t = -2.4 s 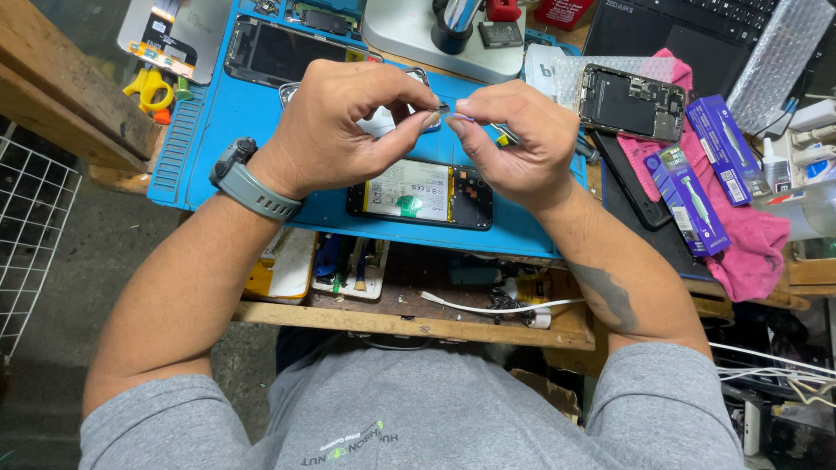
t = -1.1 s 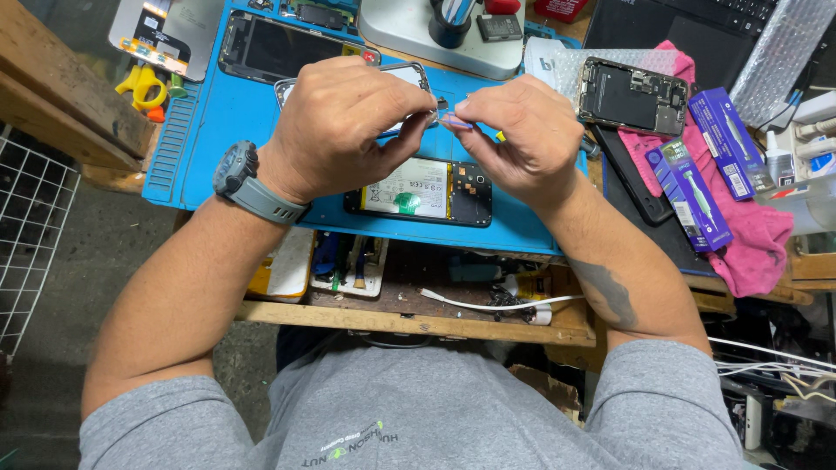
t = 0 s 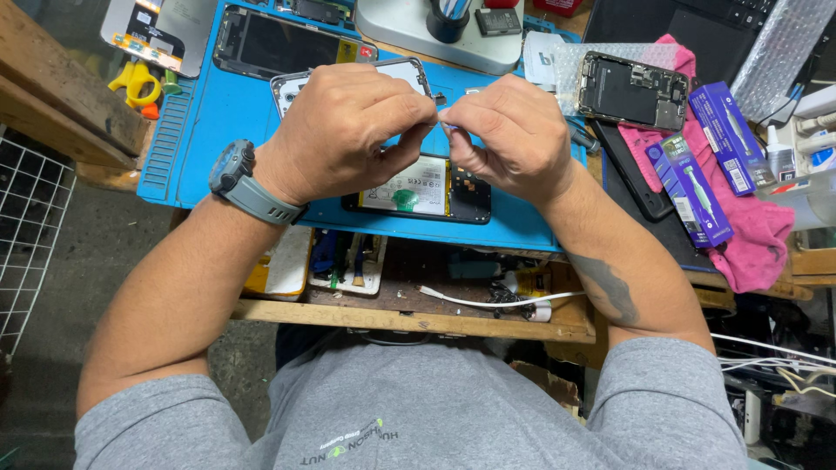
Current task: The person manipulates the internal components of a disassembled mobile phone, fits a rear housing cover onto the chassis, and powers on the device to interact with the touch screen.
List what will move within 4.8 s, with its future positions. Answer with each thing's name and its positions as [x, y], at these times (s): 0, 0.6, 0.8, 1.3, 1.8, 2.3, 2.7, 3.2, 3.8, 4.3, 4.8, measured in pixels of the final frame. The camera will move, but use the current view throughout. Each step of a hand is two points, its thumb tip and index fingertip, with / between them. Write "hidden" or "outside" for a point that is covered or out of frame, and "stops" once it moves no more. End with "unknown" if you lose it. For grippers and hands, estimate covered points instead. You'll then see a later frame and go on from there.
small SIM card tray: [440, 120] [440, 121] [440, 119] [441, 118] [443, 115] [453, 107] [459, 69] hidden hidden hidden [472, 119]
tiny white SIM card: hidden hidden hidden hidden hidden hidden hidden hidden [437, 112] [463, 115] [488, 139]
left hand: [428, 130]/[425, 121] [426, 133]/[424, 122] [428, 130]/[424, 121] [425, 134]/[425, 122] [429, 127]/[429, 119] [414, 108]/[421, 107] [381, 106]/[376, 93] [381, 100]/[369, 88] [426, 111]/[414, 102] [457, 120]/[448, 98] [425, 224]/[425, 144]
right hand: [446, 119]/[448, 111] [444, 122]/[449, 114] [446, 120]/[449, 110] [445, 122]/[450, 114] [447, 119]/[454, 105] [451, 121]/[462, 108] [470, 81]/[479, 69] [468, 116]/[466, 105] [436, 137]/[452, 106] [464, 122]/[471, 110] [491, 133]/[487, 125]

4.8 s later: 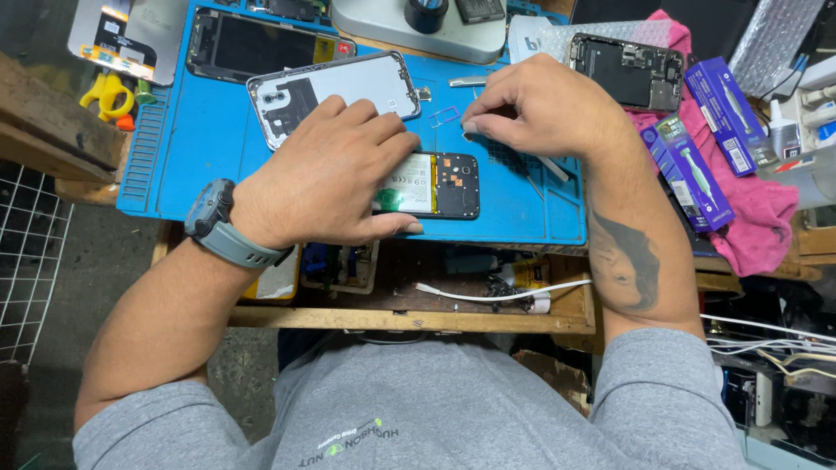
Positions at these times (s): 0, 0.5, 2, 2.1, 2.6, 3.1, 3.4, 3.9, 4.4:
black phone chassis with battery and screen: [409, 184] [409, 184] [284, 146] [245, 121] [298, 117] [277, 130] [291, 138] [306, 125] [333, 130]
purple phone back cover: [333, 98] [333, 98] [421, 7] [428, 0] [335, 61] [297, 97] [291, 107] [308, 117] [324, 122]
left hand: [409, 224]/[404, 142] [405, 225]/[403, 139] [323, 198]/[298, 142] [289, 162]/[266, 120] [291, 116]/[283, 82] [230, 148]/[293, 80] [260, 143]/[305, 85] [362, 139]/[300, 76] [302, 123]/[372, 90]
right hand: [473, 128]/[469, 120] [415, 128]/[404, 106] [525, 23]/[528, 18] [545, 20]/[543, 17] [457, 61]/[438, 77] [406, 96]/[399, 125] [398, 107]/[393, 130] [391, 137]/[403, 123] [388, 215]/[367, 112]

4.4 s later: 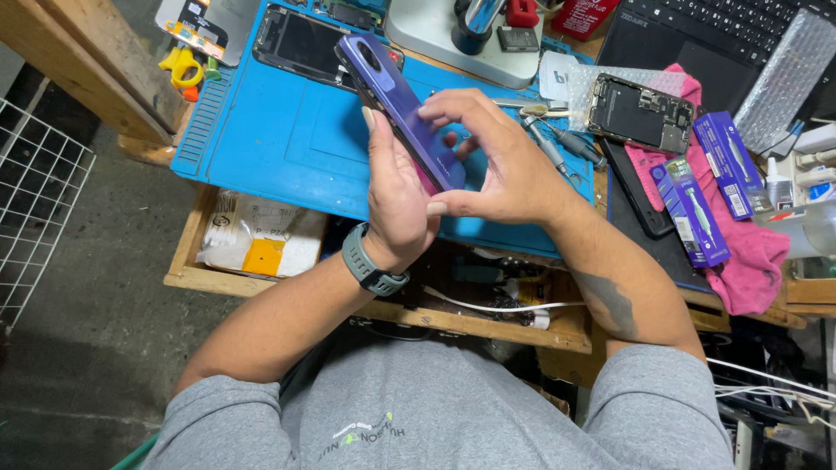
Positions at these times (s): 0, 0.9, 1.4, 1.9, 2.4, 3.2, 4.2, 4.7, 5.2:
black phone chassis with battery and screen: [391, 124] [411, 137] [432, 145] [401, 134] [412, 134] [383, 123] [428, 143] [450, 152] [444, 137]
purple phone back cover: [404, 114] [455, 82] [473, 89] [473, 83] [459, 93] [405, 117] [415, 121] [475, 154] [471, 147]
left hand: [365, 114]/[432, 92] [373, 135]/[437, 100] [395, 151]/[454, 120] [357, 138]/[409, 91] [376, 130]/[428, 96] [353, 122]/[421, 87] [420, 124]/[428, 86] [473, 156]/[491, 116] [463, 147]/[479, 102]
right hand: [434, 211]/[427, 112] [502, 89]/[481, 63] [501, 62]/[493, 75] [521, 84]/[495, 59] [507, 104]/[497, 59] [430, 196]/[434, 142] [451, 215]/[439, 147] [494, 122]/[497, 42] [466, 252]/[461, 79]

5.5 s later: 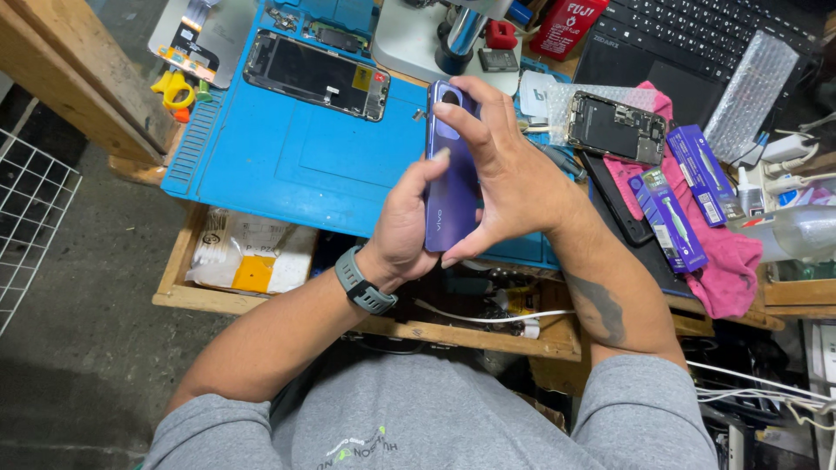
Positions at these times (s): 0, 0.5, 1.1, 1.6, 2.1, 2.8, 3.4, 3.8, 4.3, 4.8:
black phone chassis with battery and screen: [431, 154] [435, 148] [472, 142] [485, 146] [486, 147] [483, 139] [481, 137] [483, 133] [435, 128] [458, 134]
purple phone back cover: [453, 167] [460, 156] [491, 144] [500, 151] [501, 152] [496, 156] [501, 143] [499, 141] [471, 142] [480, 134]
left hand: [438, 151]/[474, 138] [454, 173]/[458, 121] [482, 201]/[455, 113] [488, 204]/[469, 120] [486, 204]/[471, 124] [473, 197]/[447, 108] [477, 173]/[453, 113] [474, 171]/[448, 108] [452, 155]/[444, 104] [468, 169]/[444, 104]
right hand: [445, 259]/[440, 107] [443, 248]/[457, 109] [536, 107]/[504, 75] [545, 96]/[517, 90] [531, 117]/[519, 92] [480, 176]/[498, 157] [490, 164]/[494, 154] [492, 155]/[504, 117] [541, 81]/[515, 86] [537, 102]/[528, 78]

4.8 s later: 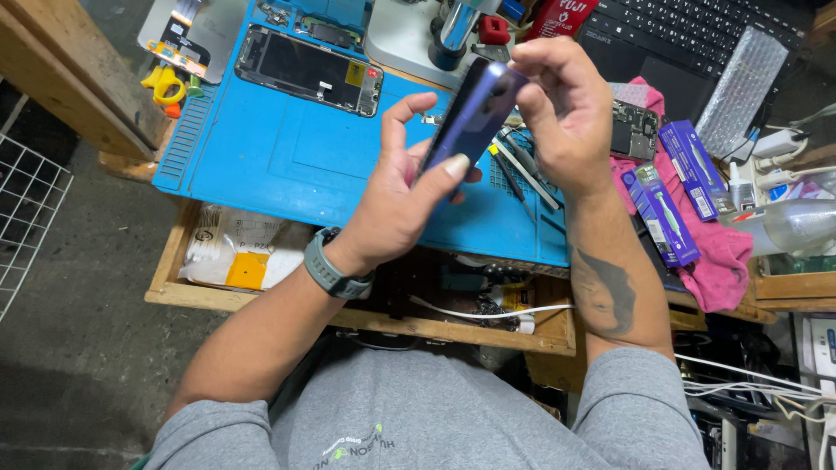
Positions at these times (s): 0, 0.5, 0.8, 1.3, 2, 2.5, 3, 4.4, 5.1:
black phone chassis with battery and screen: [451, 128] [476, 142] [468, 138] [428, 114] [423, 120] [367, 99] [373, 83] [359, 82] [347, 79]
purple phone back cover: [473, 128] [491, 154] [480, 152] [449, 114] [456, 137] [380, 91] [389, 85] [370, 71] [364, 70]
left hand: [461, 164]/[437, 98] [474, 191]/[440, 105] [469, 187]/[435, 102] [448, 159]/[407, 81] [396, 111]/[458, 95] [340, 83]/[401, 84] [369, 76]/[390, 53] [377, 87]/[346, 43] [399, 100]/[312, 39]
right hand: [529, 95]/[520, 71] [540, 122]/[532, 106] [513, 136]/[516, 112] [504, 114]/[519, 65] [526, 68]/[510, 67] [409, 221]/[418, 120] [414, 194]/[425, 120] [435, 156]/[436, 129] [434, 153]/[445, 148]

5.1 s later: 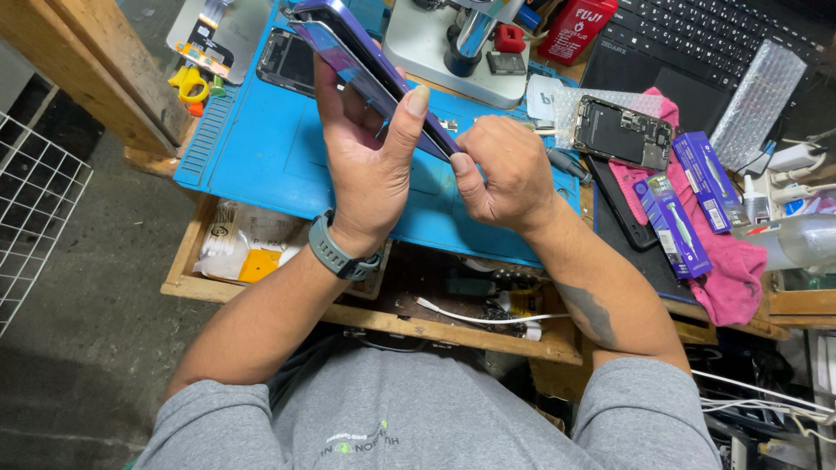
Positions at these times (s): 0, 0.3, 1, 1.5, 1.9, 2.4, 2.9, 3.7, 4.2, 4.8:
black phone chassis with battery and screen: [371, 82] [370, 85] [388, 93] [394, 97] [376, 93] [369, 90] [370, 91] [396, 99] [405, 103] [434, 116]
purple phone back cover: [388, 74] [391, 74] [421, 77] [426, 85] [409, 81] [393, 76] [393, 75] [432, 85] [440, 88] [452, 120]
left hand: [420, 103]/[339, 44] [423, 105]/[334, 55] [449, 124]/[353, 55] [447, 131]/[362, 63] [431, 119]/[346, 56] [414, 102]/[339, 54] [421, 105]/[332, 51] [454, 135]/[360, 57] [459, 135]/[367, 57] [441, 134]/[436, 101]
right hand: [452, 157]/[464, 152] [452, 156]/[465, 153] [451, 153]/[456, 153] [444, 163]/[453, 160] [443, 161]/[449, 157] [448, 162]/[457, 152] [444, 164]/[458, 164] [457, 172]/[456, 113] [458, 178]/[459, 116] [440, 178]/[444, 169]

